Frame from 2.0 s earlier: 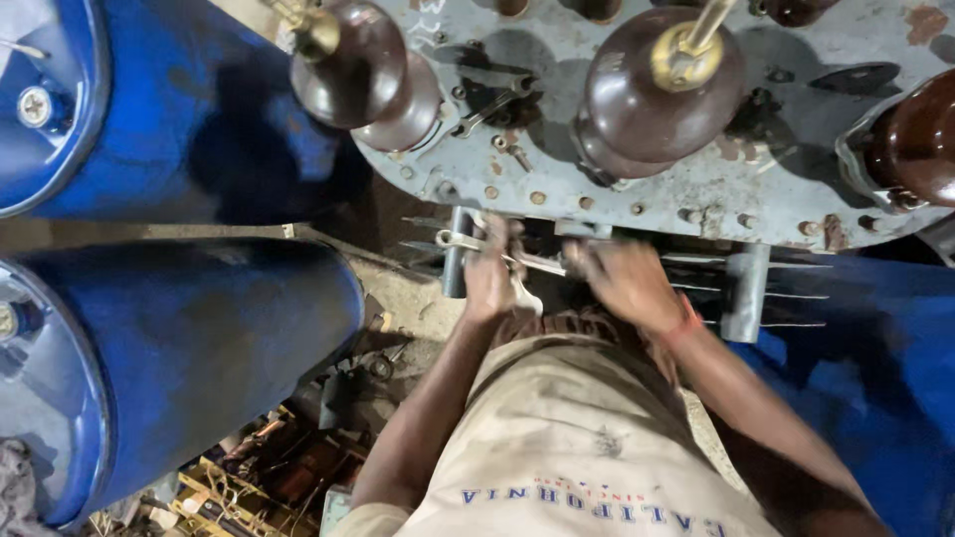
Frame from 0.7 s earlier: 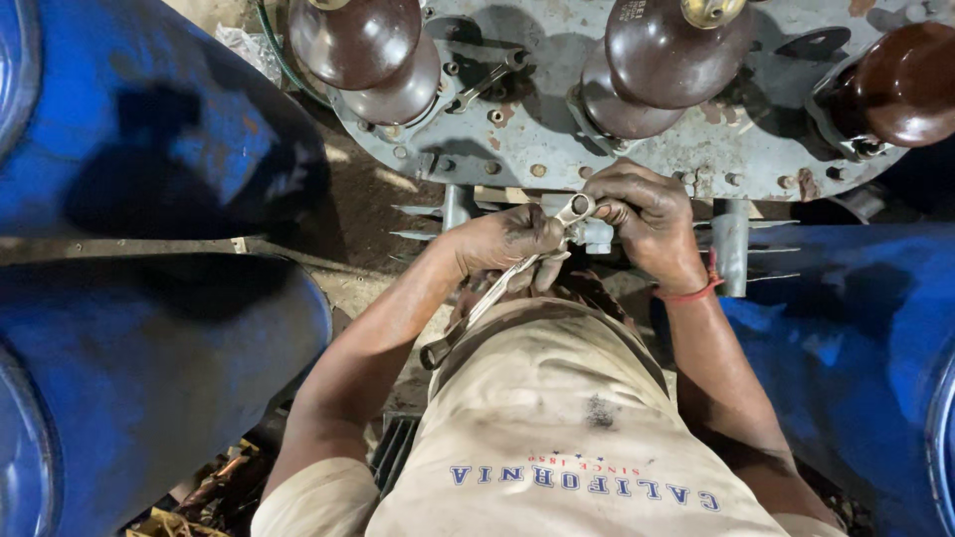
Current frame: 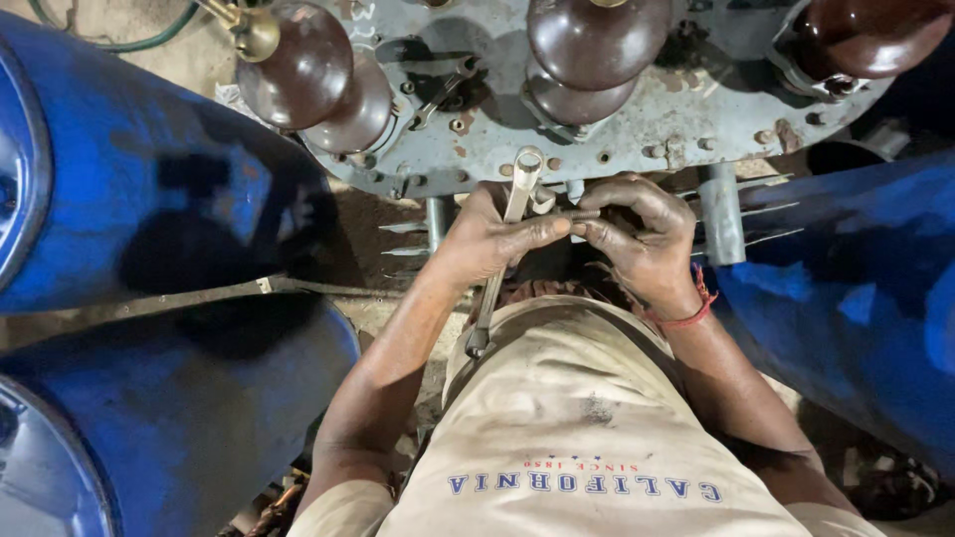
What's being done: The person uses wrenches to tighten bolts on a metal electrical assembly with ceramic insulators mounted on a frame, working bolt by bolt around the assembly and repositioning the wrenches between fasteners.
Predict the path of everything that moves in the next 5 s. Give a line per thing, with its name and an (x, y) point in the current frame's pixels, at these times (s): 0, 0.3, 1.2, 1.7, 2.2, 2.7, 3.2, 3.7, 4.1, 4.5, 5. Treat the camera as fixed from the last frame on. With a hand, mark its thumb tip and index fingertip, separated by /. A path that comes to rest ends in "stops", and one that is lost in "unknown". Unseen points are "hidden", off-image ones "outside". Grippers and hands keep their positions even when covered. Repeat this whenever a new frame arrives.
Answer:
long silver ring wrench: (503, 251) (519, 245) (549, 225) (537, 234) (516, 240) (538, 234) (528, 220) (587, 231) (676, 215) (666, 210) (648, 211)
silver open-end wrench: hidden hidden (569, 192) (537, 223) (513, 247) (531, 233) (550, 219) (568, 205) (586, 195) stops
small steel bolt: (579, 224) (591, 216) (612, 200) (621, 214) (612, 158) (607, 158) (612, 153) (611, 152) (610, 152) (610, 157) hidden
left hand: (559, 222)/(550, 214) (588, 239)/(575, 204) (598, 215)/(596, 197) (585, 223)/(579, 197) (536, 185)/(537, 196) (577, 187)/(564, 211) (551, 155)/(552, 189) (593, 183)/(591, 186) (609, 171)/(611, 154) (614, 173)/(618, 159) (606, 182)/(607, 167)
right hand: (580, 226)/(594, 207) (594, 223)/(610, 199) (611, 210)/(626, 196) (618, 221)/(614, 204) (611, 151)/(617, 150) (607, 167)/(608, 159) (622, 167)/(617, 153) (611, 265)/(617, 275) (668, 246)/(657, 264) (671, 229)/(654, 249) (659, 232)/(646, 253)

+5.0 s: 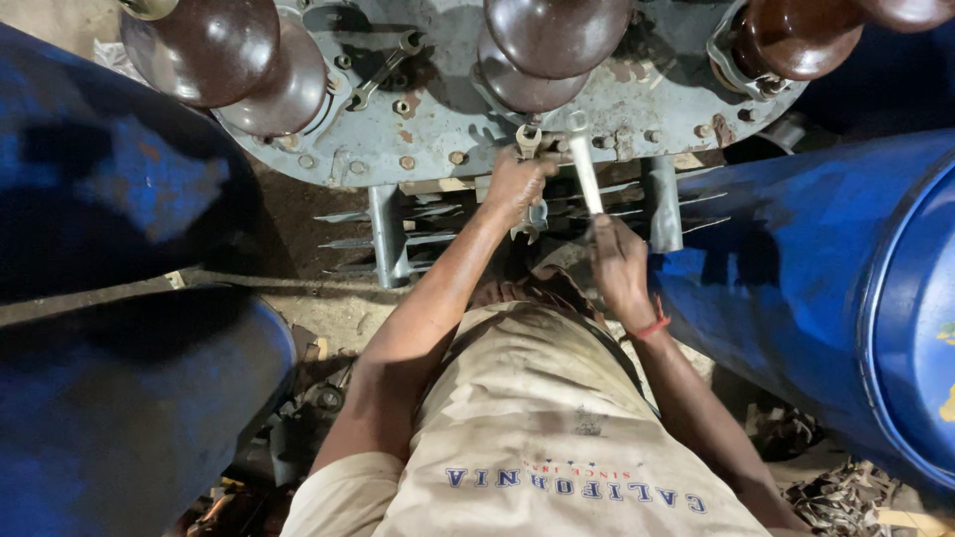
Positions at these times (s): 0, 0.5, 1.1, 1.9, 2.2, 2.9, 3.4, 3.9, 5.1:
long silver ring wrench: (592, 198) (584, 196) (701, 211) (576, 227) (506, 234) (488, 209) (501, 174) (491, 177) (495, 169)
silver open-end wrench: (533, 179) (533, 178) (478, 236) (499, 244) (485, 225) (484, 201) (473, 174) (469, 176) (474, 158)
left hand: (551, 168)/(552, 153) (549, 167)/(560, 150) (501, 213)/(509, 197) (537, 226)/(540, 220) (510, 187)/(522, 205) (530, 177)/(514, 182) (515, 161)/(521, 140) (517, 164)/(514, 139) (526, 151)/(524, 122)
right hand: (603, 219)/(590, 239) (599, 215)/(589, 235) (634, 229)/(629, 227) (581, 247)/(570, 262) (611, 149)/(611, 147) (608, 175)/(605, 172) (568, 173)/(562, 167) (549, 164)/(540, 162) (541, 141)/(528, 135)

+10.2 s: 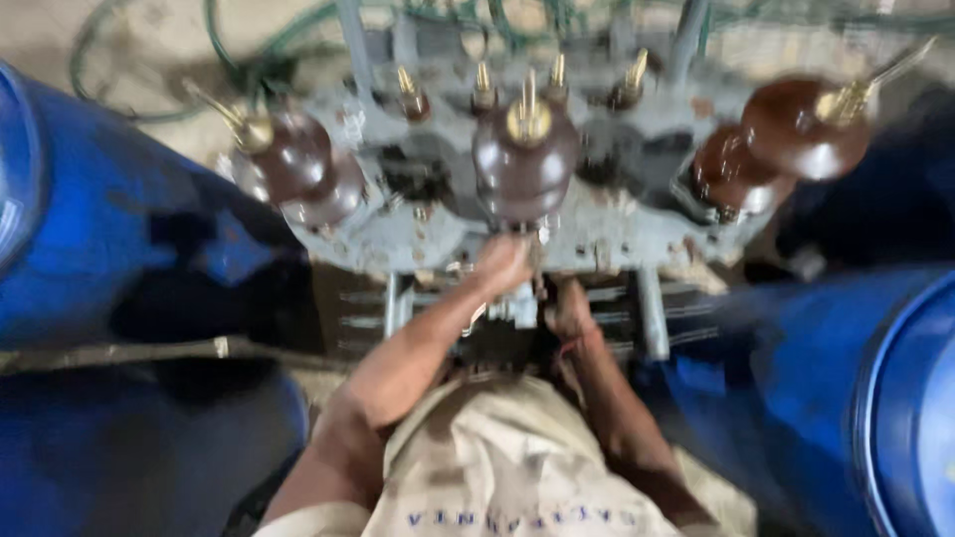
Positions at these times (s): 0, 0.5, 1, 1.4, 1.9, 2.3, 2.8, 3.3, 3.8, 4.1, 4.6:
long silver ring wrench: (506, 280) (601, 342) (641, 287) (638, 245) (619, 307) (651, 272) (649, 260) (653, 268) (654, 270) (596, 327) (656, 271)
silver open-end wrench: (492, 268) (533, 348) (545, 333) (557, 322) (571, 320) (568, 323) (569, 324) (564, 327) (566, 327) (566, 327) (563, 319)
left hand: (533, 261)/(534, 245) (589, 308)/(561, 301) (550, 289)/(549, 284) (557, 279)/(547, 271) (566, 274)/(566, 264) (570, 263)/(566, 266) (571, 258)/(566, 262) stops
right hand: (545, 256)/(536, 251) (591, 358)/(580, 363) (629, 285)/(636, 296) (619, 248)/(629, 245) (608, 304)/(600, 311) (617, 273)/(624, 271) (628, 261)/(643, 262) (633, 270)/(652, 272) (634, 269)/(642, 267) (602, 319)/(612, 326) (635, 282)/(658, 276)

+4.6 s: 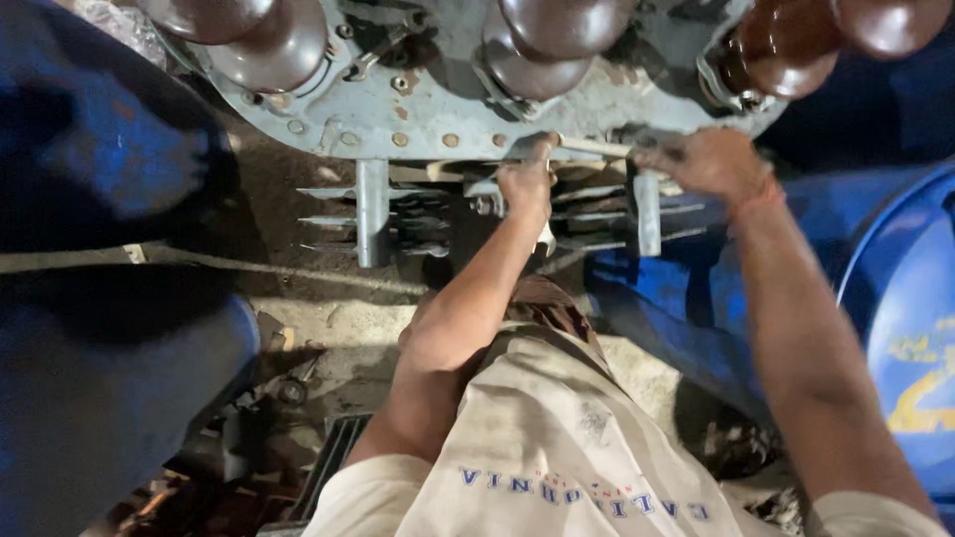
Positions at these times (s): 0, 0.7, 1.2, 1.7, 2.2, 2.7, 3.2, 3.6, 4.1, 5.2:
long silver ring wrench: (651, 155) (650, 147) (580, 239) (636, 184) (589, 244) (639, 182) (640, 190) (641, 176) (621, 219) (575, 238)
right hand: (629, 167)/(650, 161) (649, 163)/(683, 157) (596, 243)/(627, 251) (633, 193)/(659, 183) (587, 264)/(609, 279) (632, 195)/(672, 190) (642, 208)/(681, 217) (639, 187)/(700, 143) (625, 235)/(655, 244) (566, 266)/(583, 292)

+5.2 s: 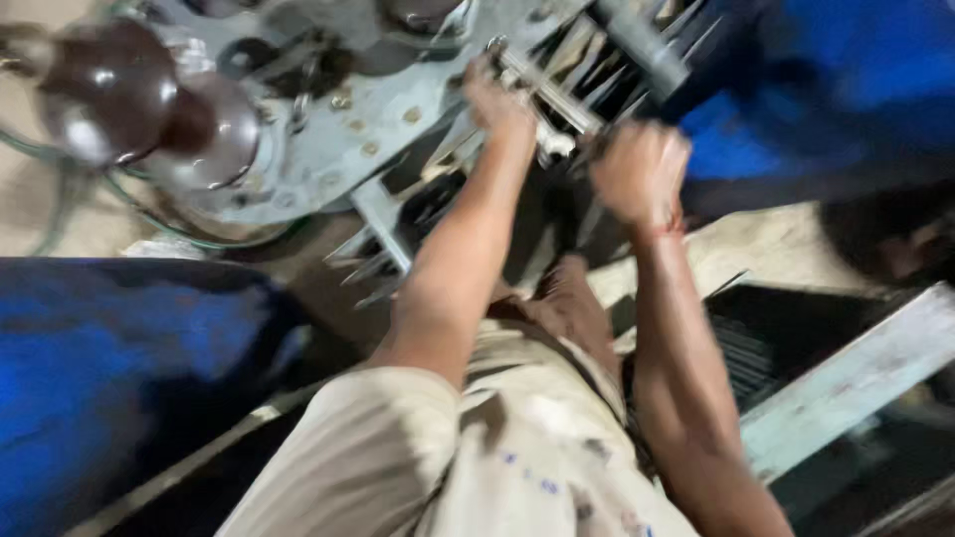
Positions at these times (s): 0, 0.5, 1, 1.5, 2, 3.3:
long silver ring wrench: (575, 113) (592, 75) (637, 25) (609, 66) (606, 45) (602, 51)
silver open-end wrench: (533, 116) (546, 160) (581, 116) (583, 111) (564, 114) (563, 99)
left hand: (497, 53)/(499, 50) (541, 124)/(537, 114) (541, 72)/(546, 62) (544, 77)/(555, 72) (548, 69)/(553, 65) (530, 73)/(531, 62)
right hand: (586, 145)/(622, 158) (590, 69)/(588, 92) (660, 11)/(661, 57) (629, 59)/(639, 80) (620, 42)/(636, 67) (615, 50)/(628, 80)

